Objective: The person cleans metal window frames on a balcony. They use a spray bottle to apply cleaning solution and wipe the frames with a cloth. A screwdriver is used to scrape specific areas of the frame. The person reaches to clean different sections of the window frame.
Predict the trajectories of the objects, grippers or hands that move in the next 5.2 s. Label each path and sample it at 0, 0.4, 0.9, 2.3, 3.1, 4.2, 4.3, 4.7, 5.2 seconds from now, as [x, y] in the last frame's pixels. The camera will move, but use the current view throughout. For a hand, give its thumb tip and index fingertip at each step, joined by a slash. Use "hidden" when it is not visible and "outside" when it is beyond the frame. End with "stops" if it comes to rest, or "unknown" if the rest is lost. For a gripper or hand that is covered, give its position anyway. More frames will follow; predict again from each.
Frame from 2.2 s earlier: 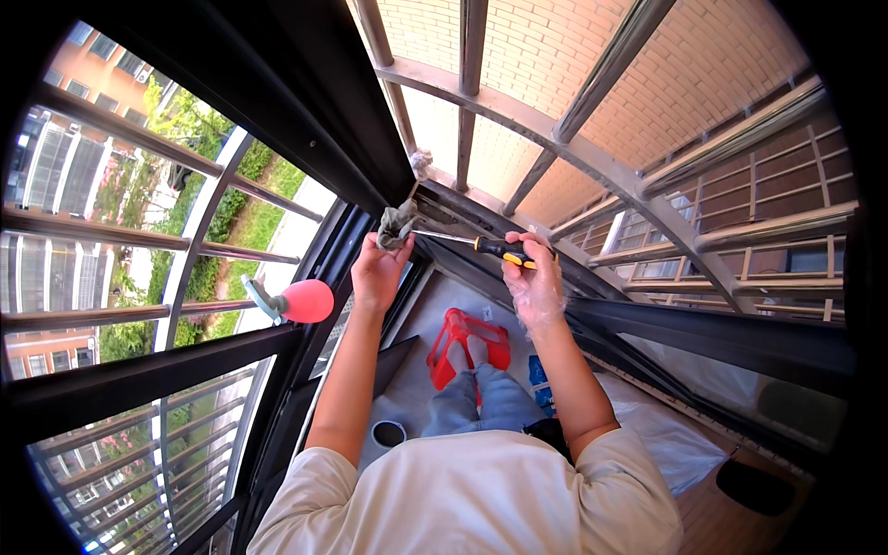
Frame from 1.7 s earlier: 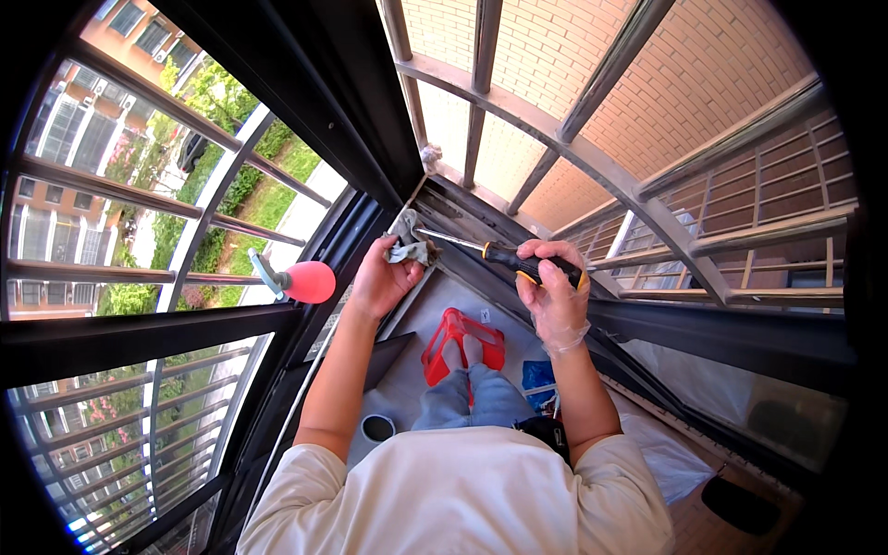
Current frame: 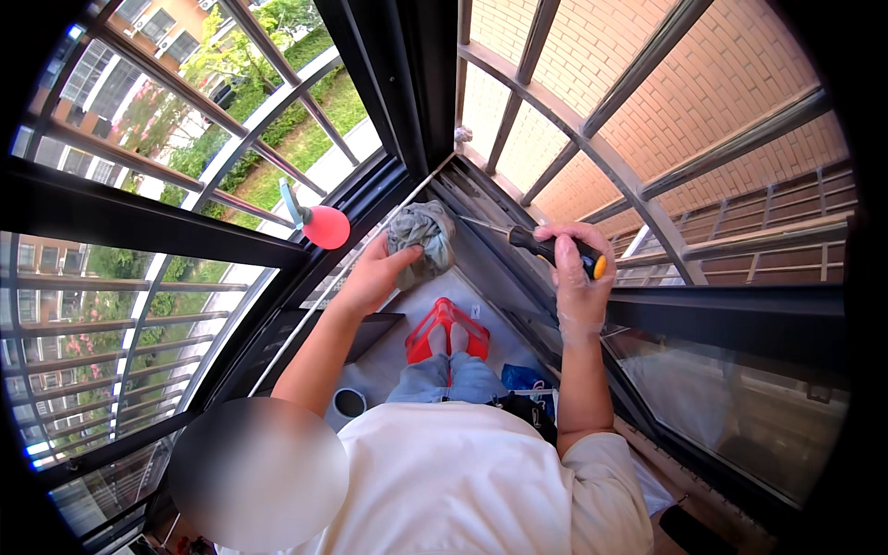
gray cleaning cloth: [422, 239] [421, 268] [422, 280] [431, 177] [428, 143] [435, 148] [434, 149] [435, 149] [425, 125]
black and yellow screwdriver: [524, 239] [488, 282] [533, 267] [474, 209] [474, 192] [457, 185] [464, 192] [452, 185] [438, 161]
left hand: [418, 245]/[425, 228] [422, 266]/[415, 261] [424, 261]/[435, 247] [427, 163]/[417, 164] [421, 143]/[413, 143] [419, 148]/[409, 151] [419, 147]/[410, 152] [418, 143]/[411, 153] [406, 124]/[400, 123]
right hand: [555, 237]/[553, 234] [506, 270]/[504, 269] [572, 259]/[565, 257] [478, 234]/[480, 216] [479, 222]/[485, 194] [463, 212]/[469, 182] [466, 217]/[474, 187] [453, 209]/[462, 179] [434, 183]/[445, 156]

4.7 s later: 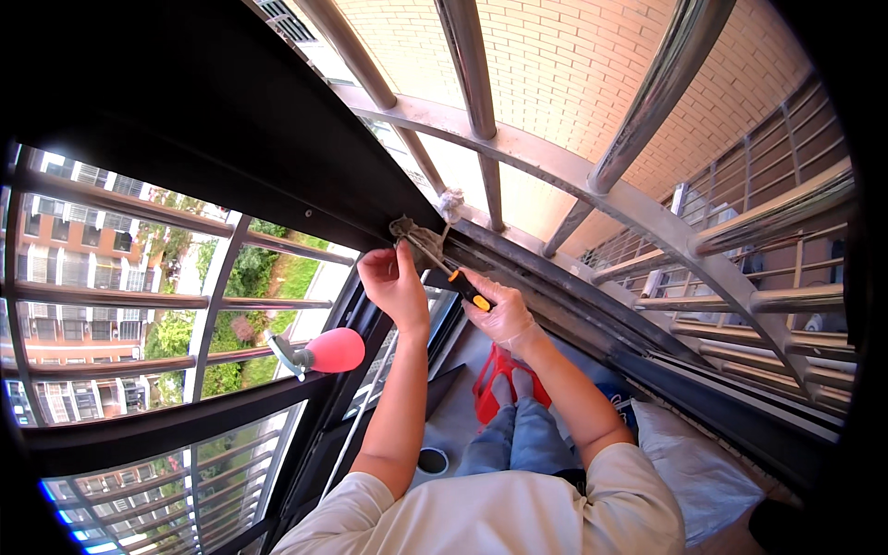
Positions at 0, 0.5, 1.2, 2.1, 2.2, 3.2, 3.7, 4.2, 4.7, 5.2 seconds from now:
gray cleaning cloth: [419, 241] [396, 218] [326, 161] hidden hidden hidden hidden hidden hidden hidden
black and yellow screwdriver: [454, 276] [426, 257] [377, 214] [116, 26] [111, 20] [126, 45] [129, 64] hidden hidden hidden
left hand: [397, 243]/[393, 257] [362, 246]/[355, 247] [275, 249]/[266, 232] unknown
right hand: [463, 303]/[462, 266] [430, 284]/[432, 248] [405, 253]/[390, 199] [127, 72]/outside [128, 77]/outside [132, 94]/[150, 15] [139, 112]/[149, 18] unknown

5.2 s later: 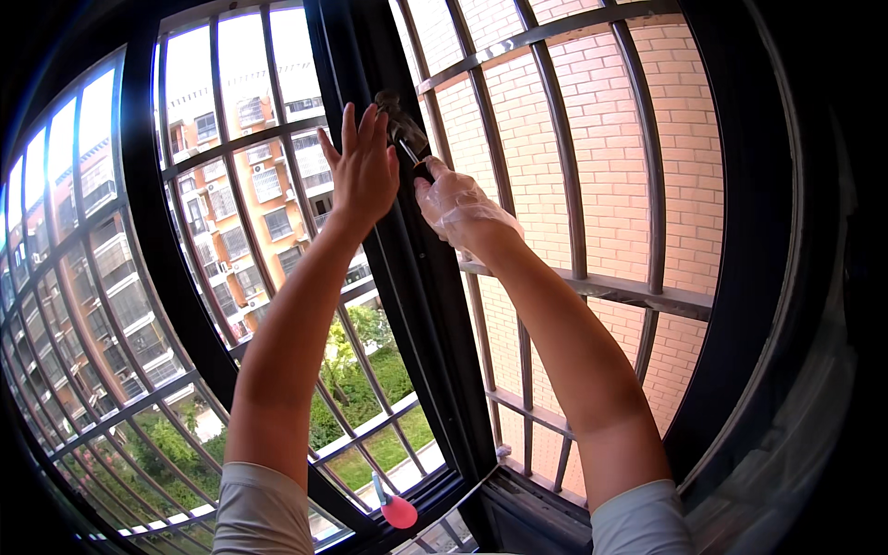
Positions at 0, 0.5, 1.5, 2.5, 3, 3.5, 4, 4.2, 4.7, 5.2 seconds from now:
gray cleaning cloth: [401, 125] [397, 127] [394, 101] [374, 35] outside [382, 47] [439, 267] [442, 293] [468, 386] [474, 393]
black and yellow screwdriver: [419, 164] [421, 145] [409, 115] [383, 40] outside [401, 60] [459, 312] [459, 337] [480, 421] [565, 529]
left hand: [392, 150]/[380, 116] [383, 143]/[378, 113] [392, 138]/[379, 99] [405, 182]/[362, 148] [407, 188]/[374, 152] [407, 182]/[368, 147] [421, 282]/[424, 290] [430, 316]/[447, 328] [452, 367]/[474, 379] [458, 390]/[473, 388]
right hand: [421, 184]/[431, 170] [425, 159]/[433, 144] [409, 128]/[414, 117] [381, 75]/[395, 74] outside/[383, 4] [412, 91]/[418, 76] [458, 328]/[464, 299] [459, 355]/[468, 328] [481, 434]/[486, 413] [566, 542]/[566, 518]

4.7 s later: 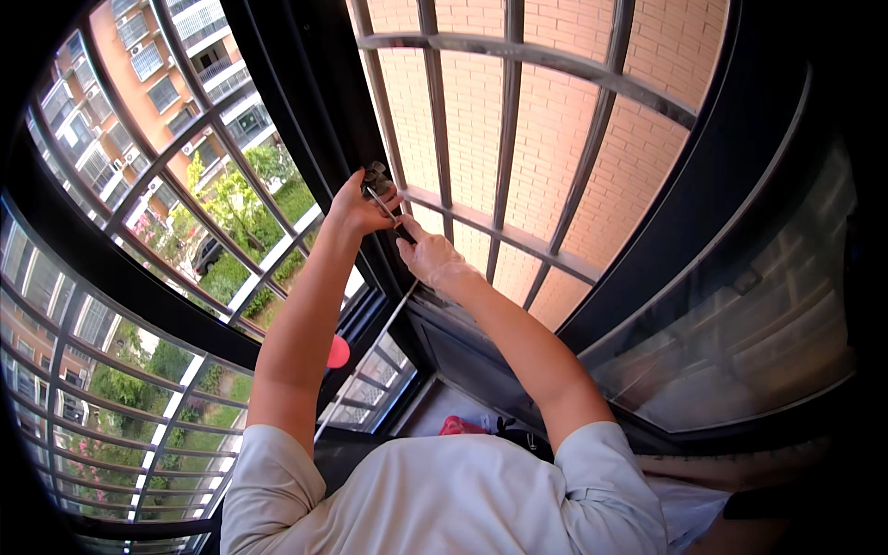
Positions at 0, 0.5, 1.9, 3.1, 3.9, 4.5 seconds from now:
gray cleaning cloth: [377, 186] [385, 196] [438, 241] [428, 311] [397, 464] [420, 537]
black and yellow screwdriver: [397, 225] [514, 349] [495, 339] [488, 352] [445, 373] [398, 397]
left hand: [356, 168]/[383, 178] [366, 195]/[383, 190] [433, 258]/[433, 234] [407, 286]/[406, 286] [388, 462]/[382, 461] [411, 545]/[408, 549]
right hand: [400, 239]/[402, 214] [519, 365]/[513, 336] [496, 365]/[489, 348] [487, 382]/[479, 352] [450, 390]/[447, 376] [405, 413]/[408, 401]

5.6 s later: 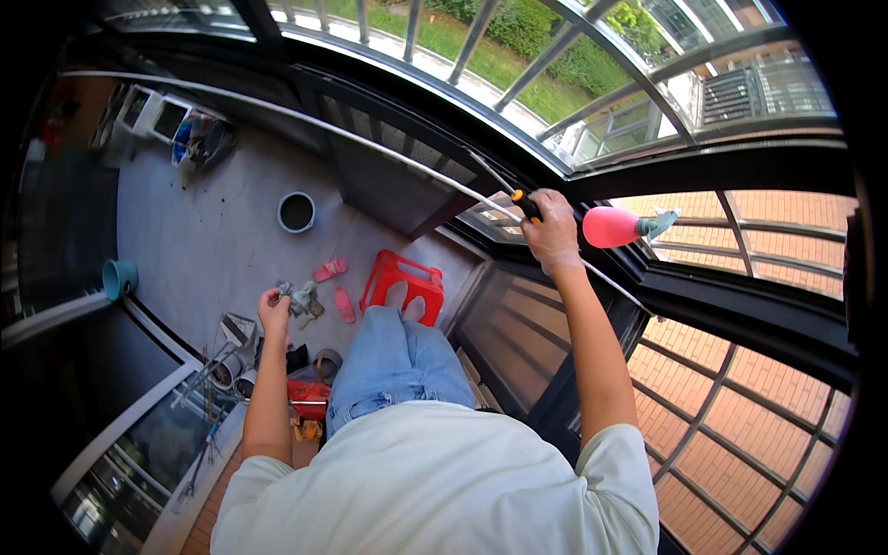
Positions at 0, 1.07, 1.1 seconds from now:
gray cleaning cloth: [300, 300] [403, 245] [404, 246]
black and yellow screwdriver: [518, 196] [593, 381] [594, 382]
left hand: [286, 297]/[280, 289] [401, 231]/[405, 223] [401, 230]/[406, 223]
right hand: [528, 218]/[528, 196] [584, 390]/[599, 385] [584, 390]/[600, 385]

